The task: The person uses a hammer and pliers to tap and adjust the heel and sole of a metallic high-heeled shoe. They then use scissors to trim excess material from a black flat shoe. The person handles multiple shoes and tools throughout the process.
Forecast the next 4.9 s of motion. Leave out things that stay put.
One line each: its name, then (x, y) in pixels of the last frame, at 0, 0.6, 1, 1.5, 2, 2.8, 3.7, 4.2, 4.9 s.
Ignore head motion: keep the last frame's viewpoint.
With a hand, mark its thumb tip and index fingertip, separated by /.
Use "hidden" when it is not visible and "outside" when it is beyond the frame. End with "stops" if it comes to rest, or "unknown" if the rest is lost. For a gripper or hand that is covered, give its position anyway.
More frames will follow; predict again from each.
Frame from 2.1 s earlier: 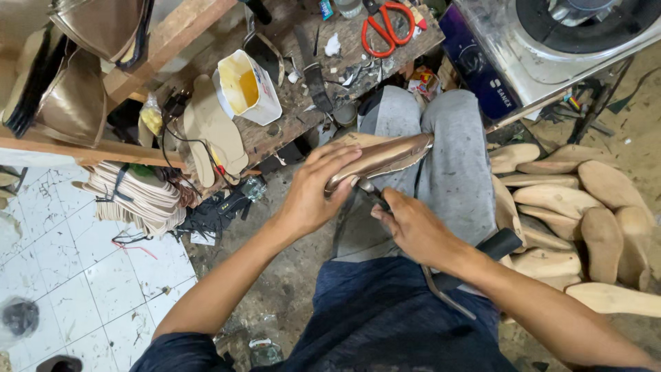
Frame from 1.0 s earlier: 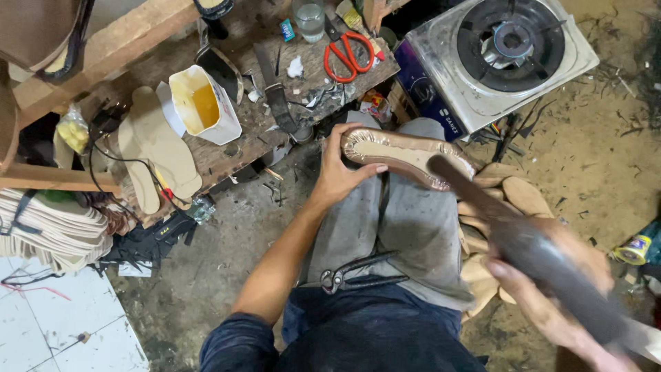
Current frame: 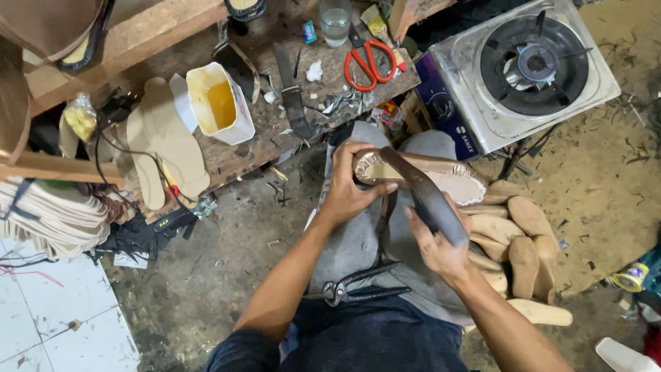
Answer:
cobbler's hammer with black handle: (429, 205) (454, 230) (417, 207) (430, 247) (399, 198) (448, 227) (628, 269) (591, 272) (464, 217)
left hand: (395, 188)/(371, 147) (393, 188)/(369, 147) (395, 187)/(372, 146) (395, 183)/(372, 144) (388, 186)/(377, 147) (395, 187)/(372, 146) (415, 206)/(418, 148) (407, 209)/(407, 153) (409, 209)/(408, 153)
right hand: (410, 215)/(416, 207) (426, 223)/(431, 216) (402, 223)/(409, 208) (403, 235)/(410, 213) (396, 217)/(407, 203) (431, 210)/(419, 208) (522, 259)/(514, 242) (491, 231)/(489, 226) (438, 226)/(452, 216)

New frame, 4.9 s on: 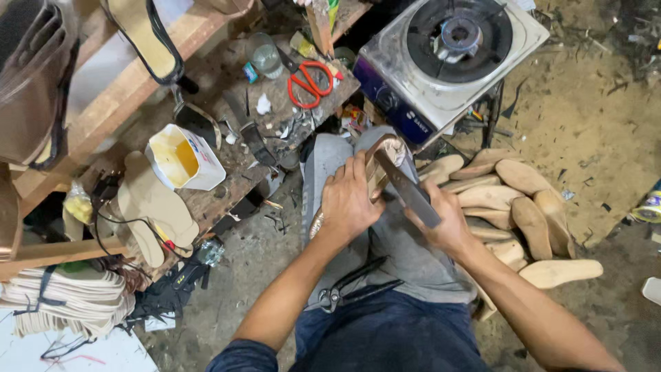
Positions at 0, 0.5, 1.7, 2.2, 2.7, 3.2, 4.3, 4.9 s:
metallic bronze shoe on a wooden last: (372, 176) (382, 169) (382, 169) (384, 167) (373, 137) (379, 192) (366, 212) (318, 189)
cobbler's hammer with black handle: (411, 193) (454, 234) (456, 164) (469, 165) (467, 202) (524, 309) (466, 212) (513, 258)
left hand: (380, 202)/(362, 150) (382, 193)/(397, 139) (384, 192)/(404, 139) (381, 194)/(401, 138) (382, 176)/(378, 106) (402, 223)/(377, 165) (383, 248)/(366, 193) (273, 180)/(277, 176)
right hand: (409, 209)/(420, 196) (437, 243)/(443, 236) (442, 182)/(449, 170) (450, 179)/(452, 194) (455, 212)/(449, 226) (490, 299)/(499, 274) (460, 229)/(459, 225) (575, 289)/(515, 231)

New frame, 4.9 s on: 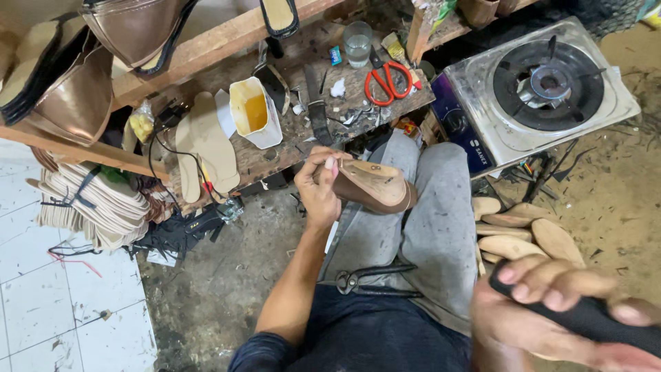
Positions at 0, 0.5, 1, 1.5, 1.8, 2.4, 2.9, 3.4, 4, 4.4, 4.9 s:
metallic bronze shoe on a wooden last: (372, 186) (362, 176) (380, 179) (437, 192) (408, 188) (376, 146) (366, 135) (364, 152) (373, 164) (408, 199) (405, 206)
cobbler's hammer with black handle: (578, 310) (449, 294) (474, 306) stops
black metal pincer pliers: (372, 281) (372, 281) (372, 281) (367, 272) (405, 252) (401, 225) (386, 201) (507, 134) (514, 134) stops
left hand: (333, 164)/(338, 162) (301, 160)/(314, 161) (308, 165)/(322, 164) (413, 187)/(407, 170) (457, 213)/(456, 193) (382, 146)/(379, 125) (367, 122)/(360, 109) (370, 146)/(358, 126) (355, 153)/(368, 131) (369, 140)/(411, 134) (379, 145)/(431, 154)
right hand: (624, 365)/(573, 288) (460, 297)/(452, 297) (426, 247)/(433, 249) (375, 275)/(384, 268) (407, 264)/(395, 254) (402, 220)/(385, 222) (377, 215)/(385, 212) (493, 152)/(508, 144) (446, 198)/(453, 179) (406, 265)/(428, 223) (395, 267)/(424, 238)

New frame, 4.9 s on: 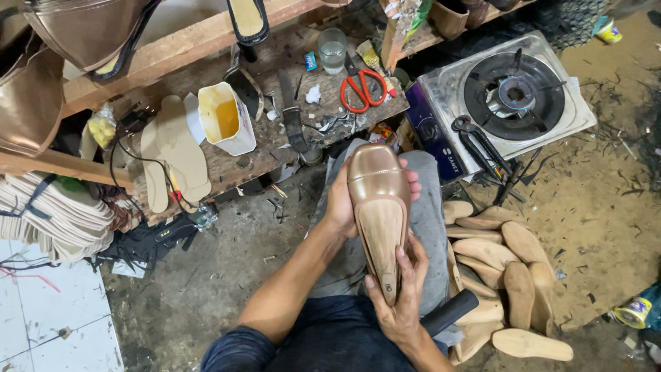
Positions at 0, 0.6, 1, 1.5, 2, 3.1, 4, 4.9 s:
metallic bronze shoe on a wooden last: (379, 215) (387, 214) (385, 216) (401, 222) (414, 214) (374, 172) (426, 178) (493, 97)
left hand: (354, 154)/(405, 162) (350, 151)/(402, 148) (345, 152)/(399, 148) (400, 210)/(403, 195) (389, 189)/(390, 161) (334, 157)/(376, 147) (406, 183)/(405, 138) (430, 182)/(417, 108)
right hand: (370, 275)/(397, 246) (371, 275)/(405, 245) (369, 275)/(405, 245) (437, 257)/(392, 237) (442, 260)/(406, 231) (378, 272)/(410, 228) (409, 233)/(410, 212) (470, 209)/(482, 147)

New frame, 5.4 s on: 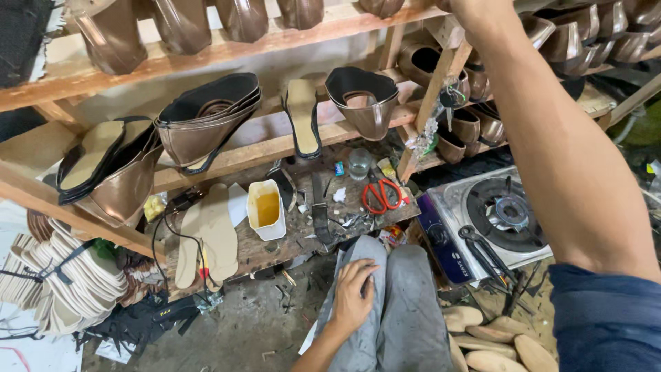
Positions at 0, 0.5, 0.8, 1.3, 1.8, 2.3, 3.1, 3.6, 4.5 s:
black insole with tan underside: (302, 116) (302, 116) (302, 116) (302, 116) (296, 112) (288, 109) (275, 118) (397, 247) (396, 307)
left hand: (370, 281)/(376, 268) (370, 278)/(377, 267) (365, 271)/(370, 260) (392, 273)/(410, 265) (308, 117)/(291, 108) (295, 114)/(290, 95) (267, 122)/(264, 80) (398, 284)/(396, 250) (373, 288)/(405, 311)

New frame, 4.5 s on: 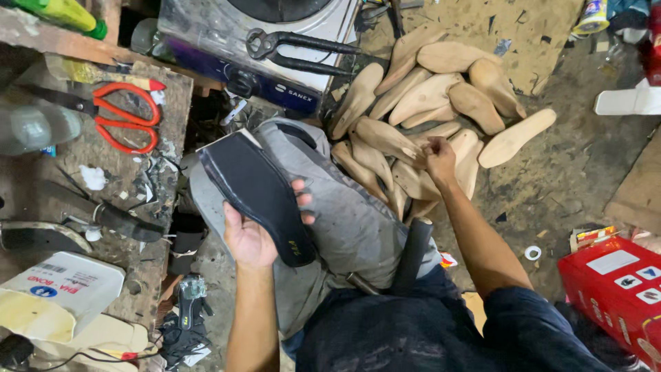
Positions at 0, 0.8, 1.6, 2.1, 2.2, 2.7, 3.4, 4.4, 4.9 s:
black insole with tan underside: (258, 196) (239, 217) (249, 205) (276, 191) (306, 195) (226, 198) (115, 201) (75, 212) (53, 218)
wooden shoe last: (415, 181) (415, 181) (434, 191) (420, 148) (408, 186) (264, 231) (206, 237) (176, 202) (172, 232)
left hand: (221, 207)/(277, 176) (204, 236)/(259, 207) (213, 216)/(264, 187) (243, 184)/(294, 165) (274, 179)/(320, 171) (247, 216)/(268, 180) (185, 206)/(208, 154) (106, 194)/(158, 135) (139, 235)/(175, 152)
right hand: (426, 139)/(427, 131) (424, 151)/(477, 141) (436, 200)/(434, 188) (457, 181)/(448, 137) (459, 168)/(443, 124) (310, 245)/(307, 198) (300, 255)/(275, 214) (291, 216)/(274, 183) (294, 266)/(273, 204)

